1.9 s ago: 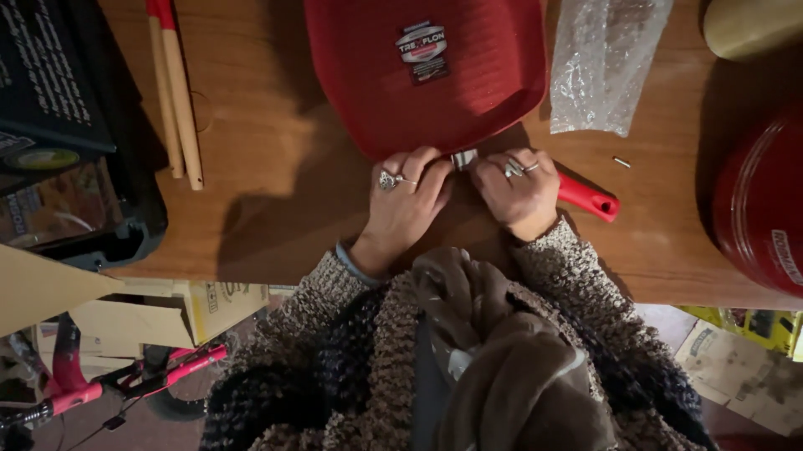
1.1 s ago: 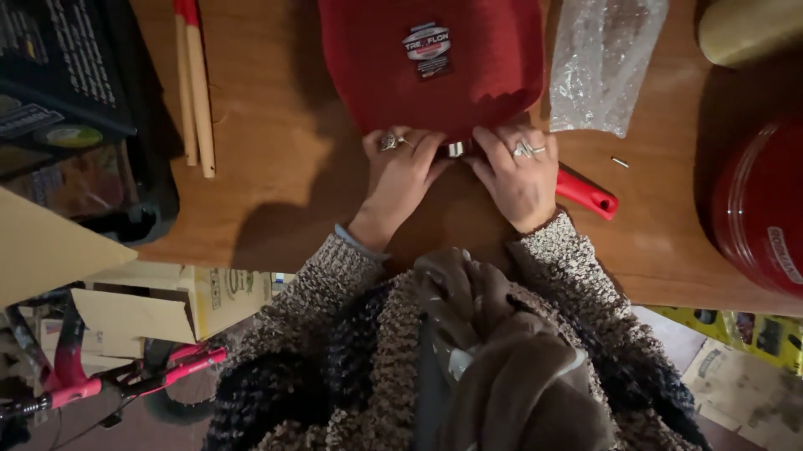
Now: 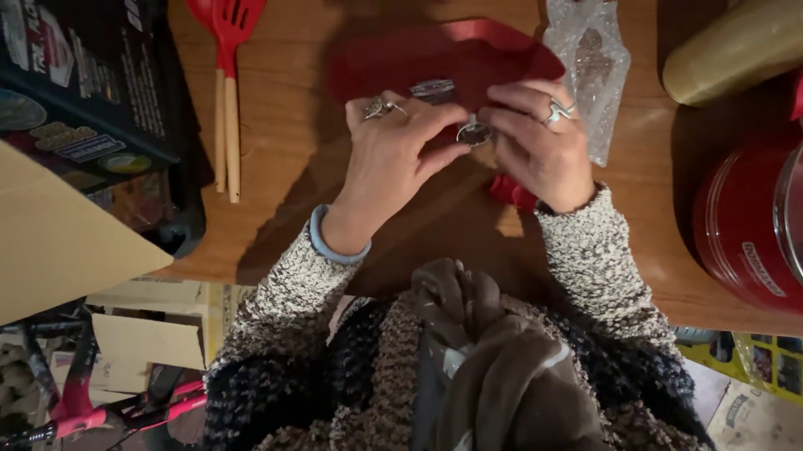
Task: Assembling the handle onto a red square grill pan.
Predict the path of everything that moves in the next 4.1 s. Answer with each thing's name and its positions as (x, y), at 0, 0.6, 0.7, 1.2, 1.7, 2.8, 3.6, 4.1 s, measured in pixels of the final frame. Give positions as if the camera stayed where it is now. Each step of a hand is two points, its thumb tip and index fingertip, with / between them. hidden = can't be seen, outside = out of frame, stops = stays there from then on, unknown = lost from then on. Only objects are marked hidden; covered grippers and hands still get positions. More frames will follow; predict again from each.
red square grill pan: (445, 69) (448, 72) (448, 71) (448, 70) (449, 69) (456, 54) (464, 39) (449, 58)
silver metal handle collar: (473, 132) (473, 131) (473, 132) (472, 131) (471, 128) (483, 20) outside (483, 100)
left hand: (464, 147)/(457, 115) (466, 150)/(456, 113) (466, 149)/(458, 112) (459, 144)/(456, 113) (462, 149)/(451, 102) (457, 29)/outside (475, 18)/outside (469, 112)/(463, 80)
right hand: (486, 144)/(490, 112) (494, 145)/(483, 116) (492, 144)/(483, 115) (483, 146)/(483, 115) (477, 144)/(481, 112) (503, 39)/(500, 4) (518, 4)/outside (495, 108)/(493, 80)

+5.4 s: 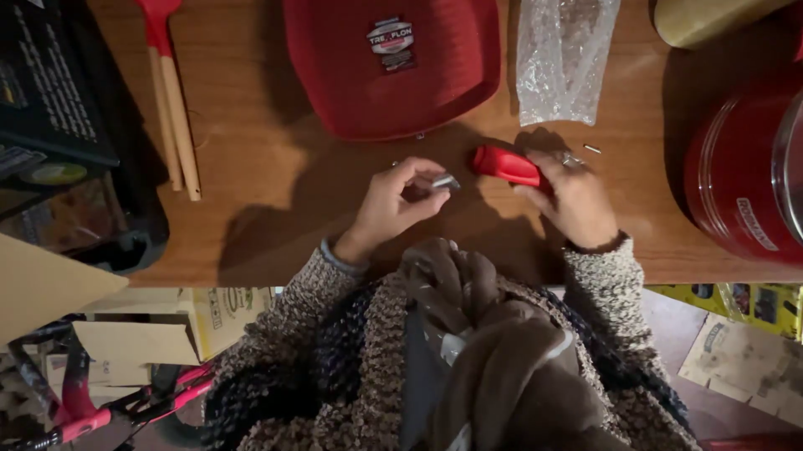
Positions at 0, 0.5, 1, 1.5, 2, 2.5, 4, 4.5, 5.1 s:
silver metal handle collar: (443, 182) (440, 171) (441, 174) (442, 173) (441, 176) (446, 181) (445, 178) (458, 193) (460, 192)
red pan handle: (527, 172) (519, 192) (515, 195) (507, 201) (504, 204) (502, 207) (522, 208) (531, 209) (523, 219)
left hand: (442, 197)/(439, 174) (425, 168)/(444, 163) (426, 180)/(441, 160) (427, 190)/(436, 158) (427, 190)/(427, 151) (434, 196)/(435, 154) (426, 186)/(434, 152) (440, 207)/(449, 169) (442, 196)/(451, 167)
right hand: (517, 190)/(531, 153) (509, 214)/(523, 175) (507, 217)/(519, 180) (506, 222)/(521, 184) (518, 225)/(522, 193) (516, 231)/(518, 196) (514, 226)/(537, 189) (529, 229)/(537, 191) (550, 223)/(504, 200)

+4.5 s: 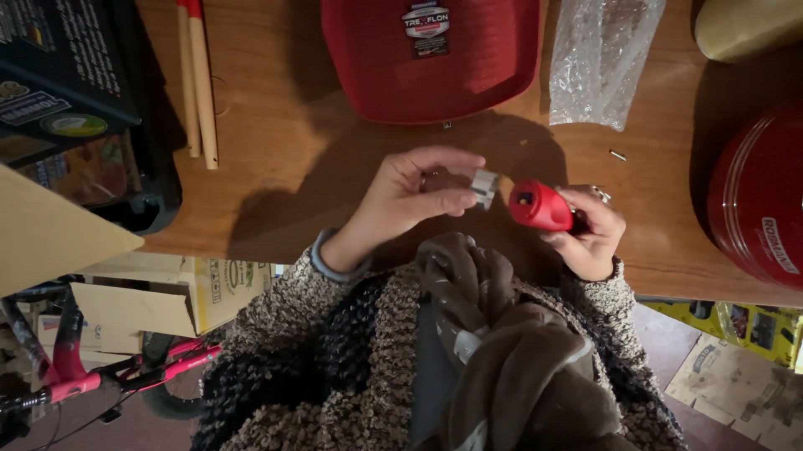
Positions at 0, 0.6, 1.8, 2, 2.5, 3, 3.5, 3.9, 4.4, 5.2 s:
silver metal handle collar: (484, 188) (486, 186) (482, 189) (481, 189) (482, 192) (482, 192) (480, 192) (483, 186) (480, 179) (494, 204)
red pan handle: (551, 210) (543, 220) (541, 221) (541, 219) (538, 220) (537, 220) (534, 218) (532, 216) (527, 210) (532, 218)
left hand: (465, 201)/(477, 162) (468, 190)/(478, 160) (465, 208)/(480, 166) (466, 208)/(479, 167) (467, 208)/(480, 169) (470, 209)/(480, 174) (469, 206)/(479, 171) (475, 202)/(482, 167) (472, 194)/(477, 160) (492, 231)/(503, 174)
right hand: (548, 231)/(560, 193) (573, 226)/(525, 200) (533, 245)/(556, 202) (533, 244)/(556, 201) (535, 241)/(554, 200) (532, 243)/(550, 199) (527, 240)/(548, 199) (525, 234)/(544, 195) (523, 227)/(541, 192) (519, 241)/(536, 196)

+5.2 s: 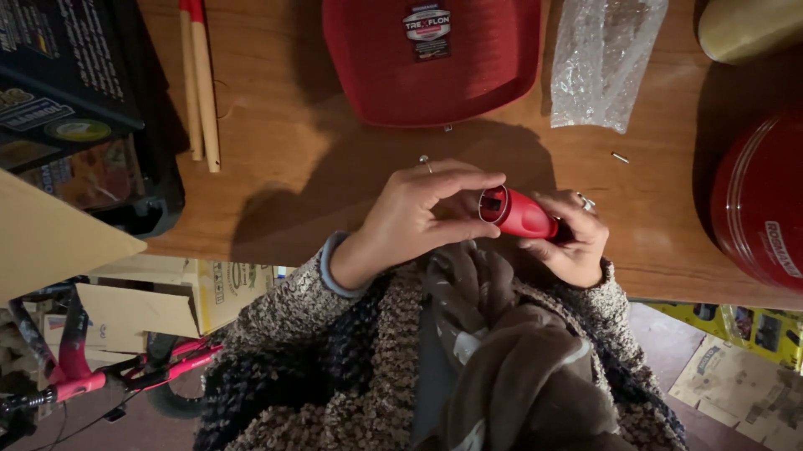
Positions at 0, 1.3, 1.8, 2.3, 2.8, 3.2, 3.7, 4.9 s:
silver metal handle collar: (493, 205) (498, 159) (489, 138) (478, 132) (475, 138) (462, 139) (442, 125) (436, 153)
red pan handle: (532, 219) (506, 224) (508, 215) (522, 214) (518, 214) (524, 210) (520, 172) (508, 197)
left hand: (491, 233)/(502, 176) (487, 201)/(486, 143) (482, 180)/(480, 122) (467, 170)/(469, 136) (457, 170)/(463, 133) (453, 149)/(469, 137) (426, 124)/(453, 126) (425, 165)/(439, 128)
right hand: (519, 242)/(536, 197) (528, 204)/(491, 207) (525, 194)/(490, 197) (535, 212)/(499, 173) (526, 220)/(502, 175) (544, 226)/(519, 166) (595, 217)/(548, 122) (529, 243)/(529, 204)

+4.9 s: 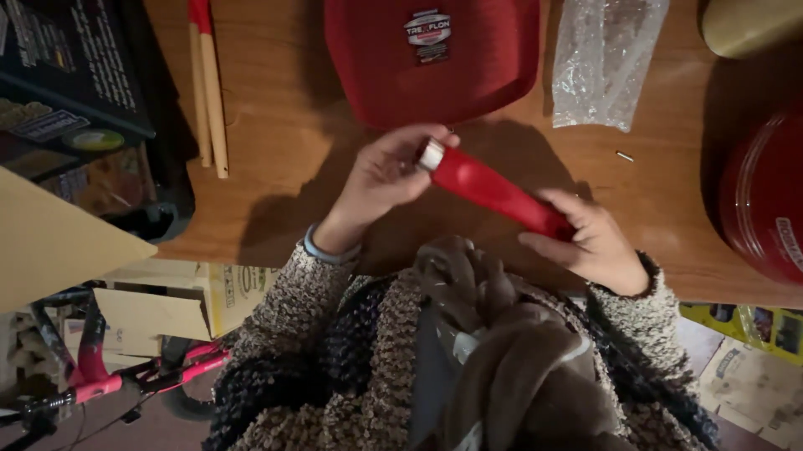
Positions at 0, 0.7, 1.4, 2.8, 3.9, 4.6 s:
silver metal handle collar: (432, 155) (502, 234) (488, 212) (457, 199) (456, 205) (461, 219)
red pan handle: (504, 197) (527, 225) (531, 217) (521, 216) (508, 220) (492, 234)
left hand: (420, 167)/(432, 130) (504, 265)/(523, 214) (476, 247)/(496, 183) (456, 161)/(494, 160) (417, 136)/(499, 154) (443, 166)/(474, 180)
right hand: (528, 242)/(527, 203) (500, 217)/(510, 206) (523, 204)/(553, 218) (535, 191)/(553, 201) (505, 239)/(526, 197) (520, 237)/(511, 214)

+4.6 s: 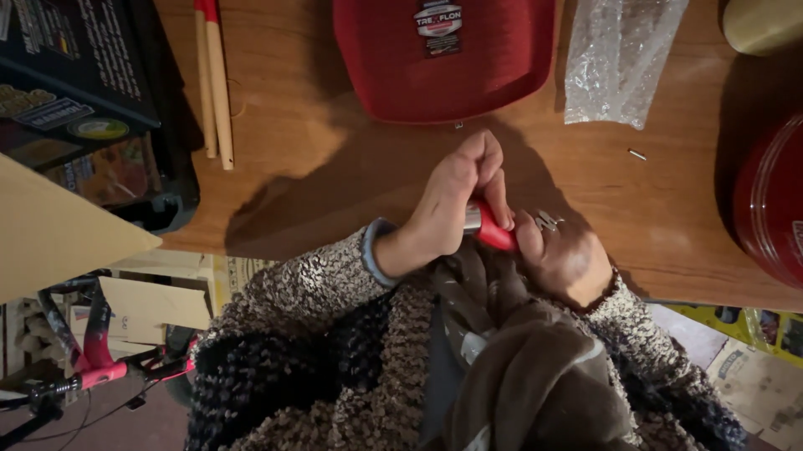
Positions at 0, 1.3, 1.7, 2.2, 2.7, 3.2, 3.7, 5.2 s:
red square grill pan: (443, 38) (443, 38) (443, 38) (443, 38) (443, 38) (443, 38) (443, 38) (446, 60)
silver metal handle collar: (472, 218) (509, 203) (528, 245) (531, 243) (523, 224) (526, 248) (530, 250) (482, 151)
red pan handle: (501, 234) (522, 241) (529, 250) (528, 251) (532, 235) (528, 256) (532, 257) (504, 212)
left hand: (460, 164)/(487, 180) (499, 220)/(532, 177) (509, 276)/(539, 222) (518, 268)/(527, 231) (521, 242)/(523, 200) (516, 271)/(527, 221) (525, 274)/(536, 223) (446, 156)/(470, 134)
right hand: (529, 238)/(521, 214) (529, 249)/(510, 256) (528, 273)/(506, 258) (514, 267)/(510, 243) (517, 256)/(507, 234) (514, 265)/(523, 257) (512, 268)/(523, 262) (492, 208)/(484, 204)

